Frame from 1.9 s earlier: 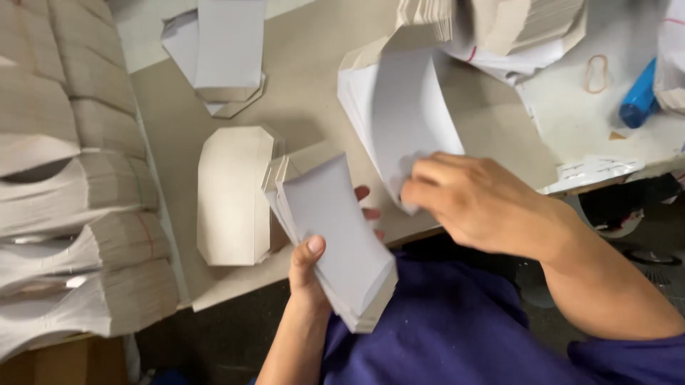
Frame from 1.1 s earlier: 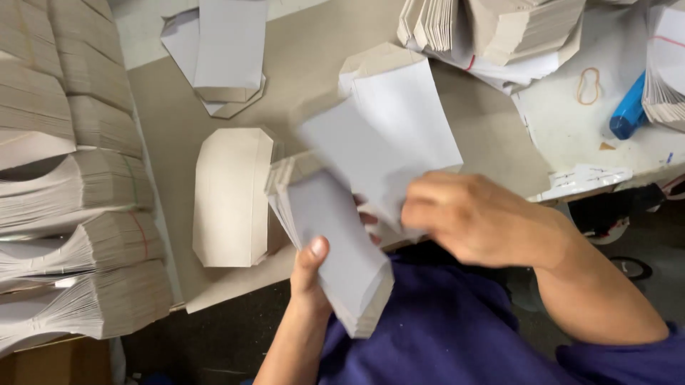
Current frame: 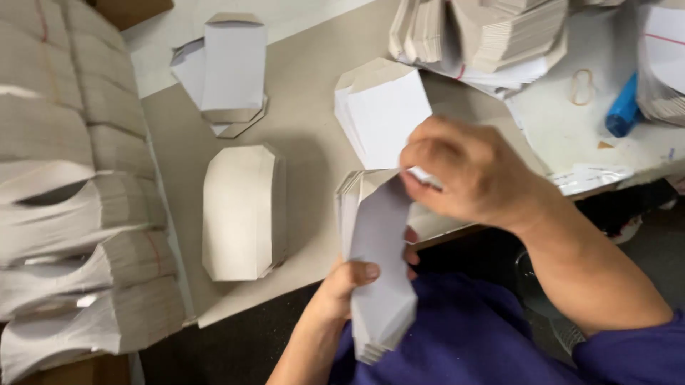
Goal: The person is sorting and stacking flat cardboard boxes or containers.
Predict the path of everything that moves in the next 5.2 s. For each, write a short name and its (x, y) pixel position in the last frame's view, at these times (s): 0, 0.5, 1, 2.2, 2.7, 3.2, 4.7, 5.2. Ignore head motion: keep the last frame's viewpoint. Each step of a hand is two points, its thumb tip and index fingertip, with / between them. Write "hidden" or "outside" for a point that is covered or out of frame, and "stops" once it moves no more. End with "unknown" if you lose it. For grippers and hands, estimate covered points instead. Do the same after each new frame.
stack of folded cardboard blanks: (375, 265) (347, 246) (377, 267) (351, 275) (332, 263) (356, 253) (341, 239) (334, 236)
single white cardboard blank: hidden hidden hidden (357, 269) (274, 71) stops
left hand: (371, 273)/(409, 233) (338, 248)/(380, 204) (344, 277)/(413, 213) (313, 271)/(378, 222) (303, 266)/(351, 212) (329, 256)/(377, 206) (296, 245)/(346, 198) (291, 242)/(341, 194)
right hand: (401, 195)/(406, 179) (428, 281)/(413, 279) (422, 225)/(422, 205) (372, 196)/(344, 181) (312, 49)/(310, 2) (452, 248)/(411, 193) unknown

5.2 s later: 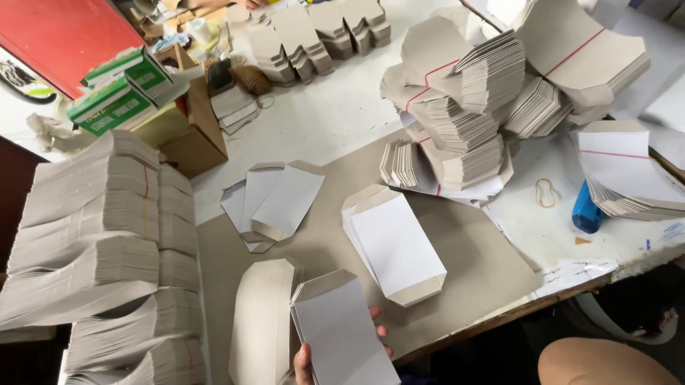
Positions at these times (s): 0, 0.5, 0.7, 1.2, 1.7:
stack of folded cardboard blanks: (340, 334) (341, 329) (343, 331) (352, 351) (352, 334)
left hand: (302, 341)/(346, 294) (301, 339)/(343, 291) (306, 342)/(349, 293) (314, 345)/(359, 298) (324, 337)/(364, 295)
right hand: (654, 354)/(642, 338) (639, 367)/(608, 328) (563, 356)/(530, 314) (433, 302)/(407, 281) outside/(405, 382)

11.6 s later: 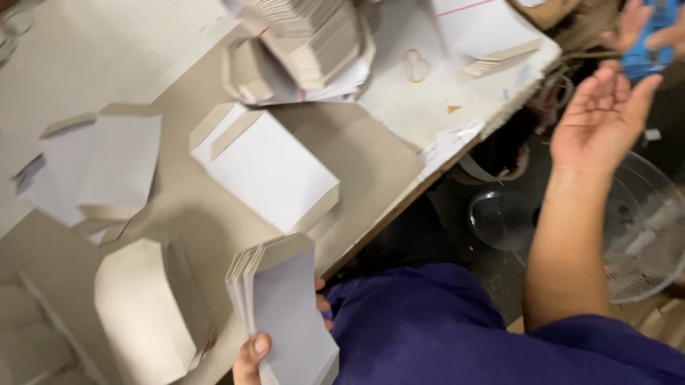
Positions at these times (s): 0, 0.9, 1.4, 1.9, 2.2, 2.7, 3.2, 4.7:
stack of folded cardboard blanks: (287, 315) (244, 305) (268, 302) (245, 295) (256, 297) (251, 309) (221, 328) (205, 328)
pile of white cardboard blanks: (268, 171) (268, 171) (268, 171) (268, 171) (268, 171) (268, 171) (203, 187) (145, 202)
left hand: (260, 342)/(289, 273) (213, 318)/(246, 249) (246, 322)/(279, 251) (219, 311)/(241, 249) (228, 319)/(267, 236) (219, 322)/(253, 252) (189, 353)/(234, 263) (168, 361)/(206, 270)
right hand: (650, 81)/(614, 74) (327, 275)/(313, 275) (247, 245)/(218, 232) (318, 246)/(306, 247) (294, 280)/(283, 274) (319, 210)/(305, 209) (284, 233)/(279, 233) (306, 338)/(286, 342)

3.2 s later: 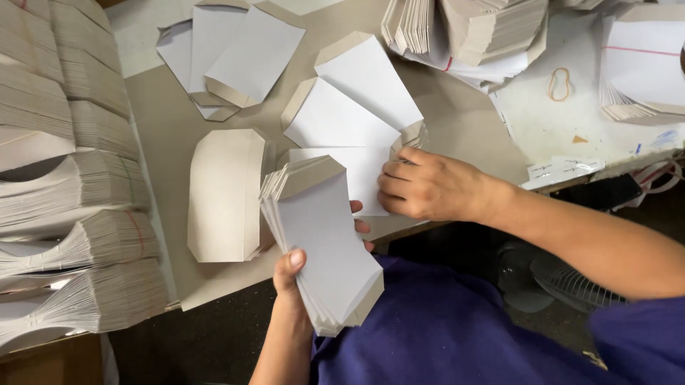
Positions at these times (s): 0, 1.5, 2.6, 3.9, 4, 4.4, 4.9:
stack of folded cardboard blanks: (323, 244) (305, 238) (220, 182) (216, 188) stops
thin stack of folded cardboard blanks: hidden hidden (376, 112) (361, 247) (363, 245) (364, 259) (303, 219)
pile of white cardboard blanks: (359, 115) (372, 99) stops
left hand: (303, 250)/(342, 196) (281, 247)/(312, 190) (270, 186)/(181, 138) (366, 262)/(389, 227) (370, 261)/(390, 228) (372, 270)/(392, 234) (317, 237)/(334, 191)
right hand: (396, 193)/(390, 190) (390, 292)/(375, 286) (403, 184)/(387, 179) (369, 190)/(348, 166) (368, 191)/(352, 166) (377, 193)/(368, 175) (412, 173)/(390, 167)

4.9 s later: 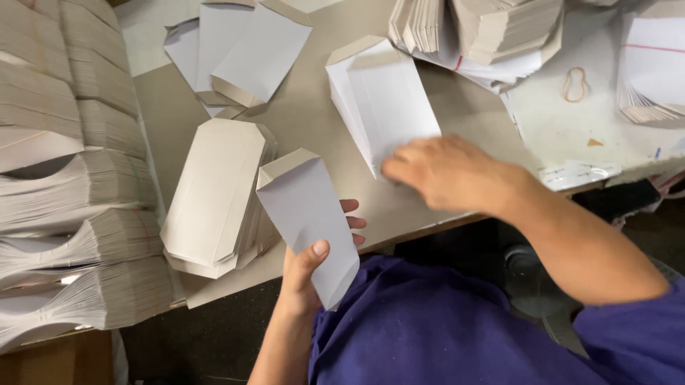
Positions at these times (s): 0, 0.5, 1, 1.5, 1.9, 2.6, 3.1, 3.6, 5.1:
thin stack of folded cardboard blanks: (310, 225) (376, 247) (339, 224) (344, 229) (380, 249) (370, 230) (341, 232) (348, 215) (323, 189)
left hand: (324, 243)/(341, 197) (373, 265)/(399, 228) (328, 232)/(368, 196) (343, 252)/(369, 209) (377, 263)/(405, 220) (361, 248)/(395, 210) (332, 244)/(364, 201) (338, 228)/(370, 209) (274, 198)/(342, 151)
right hand: (419, 180)/(397, 173) (396, 174)/(396, 151) (412, 283)/(398, 272) (426, 178)/(405, 166) (400, 224)/(396, 208) (414, 268)/(410, 252) (423, 198)/(405, 193) (404, 274)/(403, 264) (392, 234)/(396, 228)

